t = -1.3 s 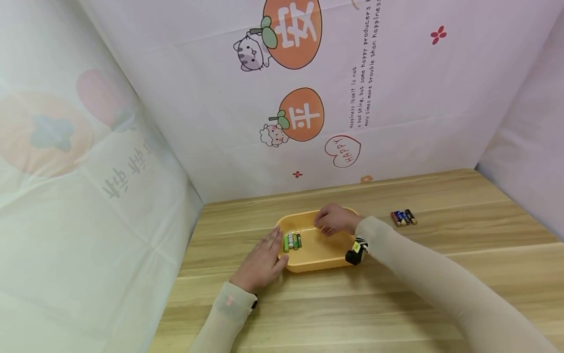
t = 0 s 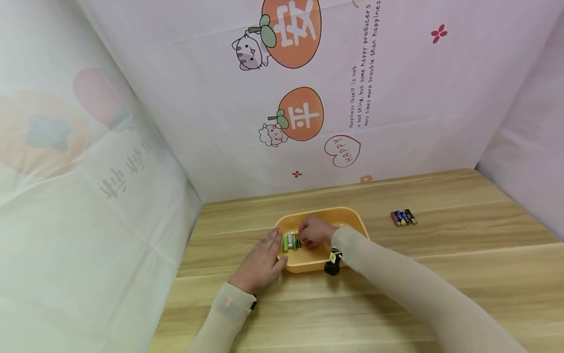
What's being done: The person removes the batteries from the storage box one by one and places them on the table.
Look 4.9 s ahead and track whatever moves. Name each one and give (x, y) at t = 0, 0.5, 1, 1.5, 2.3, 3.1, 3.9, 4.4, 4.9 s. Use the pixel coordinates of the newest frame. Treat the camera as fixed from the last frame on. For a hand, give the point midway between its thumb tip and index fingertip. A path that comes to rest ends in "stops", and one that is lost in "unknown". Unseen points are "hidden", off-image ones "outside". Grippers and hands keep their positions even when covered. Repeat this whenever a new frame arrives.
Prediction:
black and green battery: (299, 241) (299, 243) (299, 242) (302, 236) (305, 235) (305, 235) (312, 237) (317, 233) (324, 226)
right hand: (303, 237) (302, 240) (304, 240) (309, 240) (308, 235) (307, 234) (315, 236) (319, 232) (326, 225)

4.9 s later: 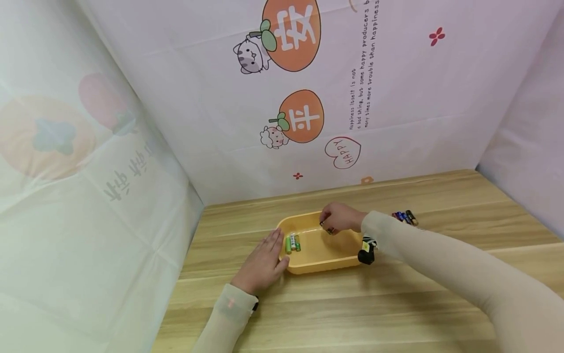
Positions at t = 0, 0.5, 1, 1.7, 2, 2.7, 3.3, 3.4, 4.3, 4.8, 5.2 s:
black and green battery: (325, 227) (334, 227) (343, 224) (358, 218) (366, 218) (379, 210) (389, 209) (392, 208) (406, 208) (412, 210) (414, 212)
right hand: (327, 226) (335, 225) (344, 221) (359, 216) (368, 215) (380, 206) (390, 202) (393, 202) (408, 202) (414, 205) (417, 209)

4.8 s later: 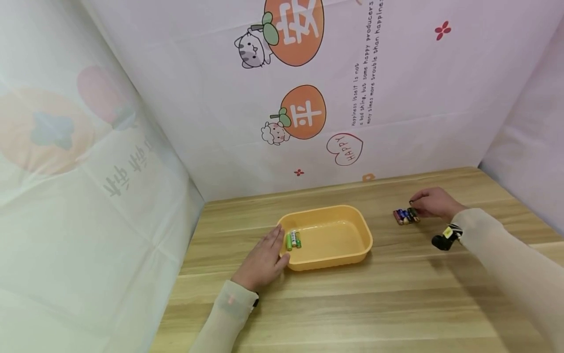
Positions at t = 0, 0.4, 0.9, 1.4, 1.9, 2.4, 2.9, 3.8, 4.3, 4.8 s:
right hand: (416, 203) (419, 206) (420, 209) (422, 210) (422, 211) (422, 211) (423, 210) (409, 205) (388, 208) (371, 207)

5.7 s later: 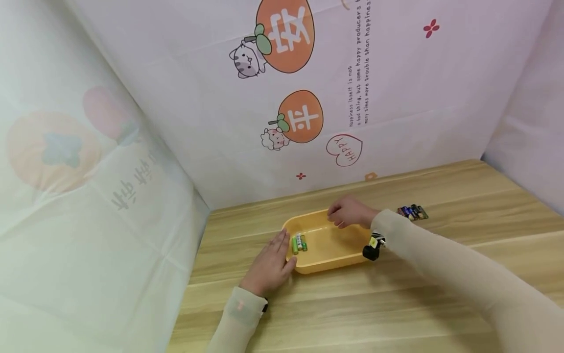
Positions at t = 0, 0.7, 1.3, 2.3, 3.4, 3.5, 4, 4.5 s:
right hand: (334, 216) (321, 227) (315, 234) (309, 241) (313, 241) (314, 242) (313, 239) (310, 237)

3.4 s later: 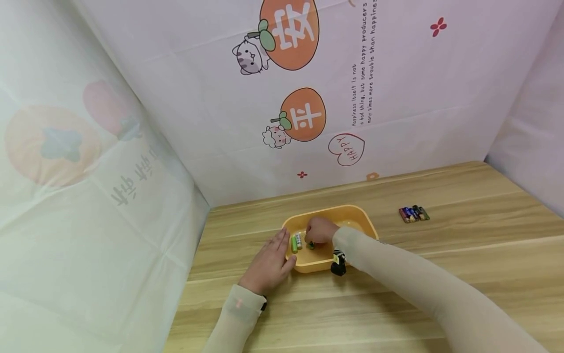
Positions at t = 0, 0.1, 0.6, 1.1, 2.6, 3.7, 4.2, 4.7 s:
green and gold battery: (309, 242) (310, 242) (310, 239) (309, 237) (316, 231) (324, 231) (330, 228) (340, 226)
right hand: (313, 241) (314, 241) (314, 238) (311, 236) (318, 227) (326, 227) (332, 225) (342, 223)

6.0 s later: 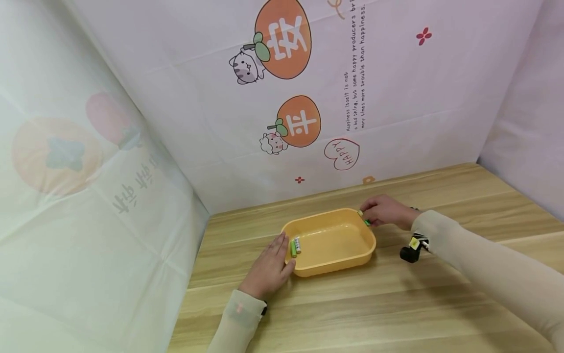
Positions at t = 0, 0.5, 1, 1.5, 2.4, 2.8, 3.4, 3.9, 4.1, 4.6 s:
green and gold battery: (365, 219) (375, 216) (384, 215) (393, 214) (408, 212) (414, 211) (423, 209) stops
right hand: (366, 215) (375, 212) (385, 211) (395, 209) (409, 206) (416, 205) (426, 204) stops

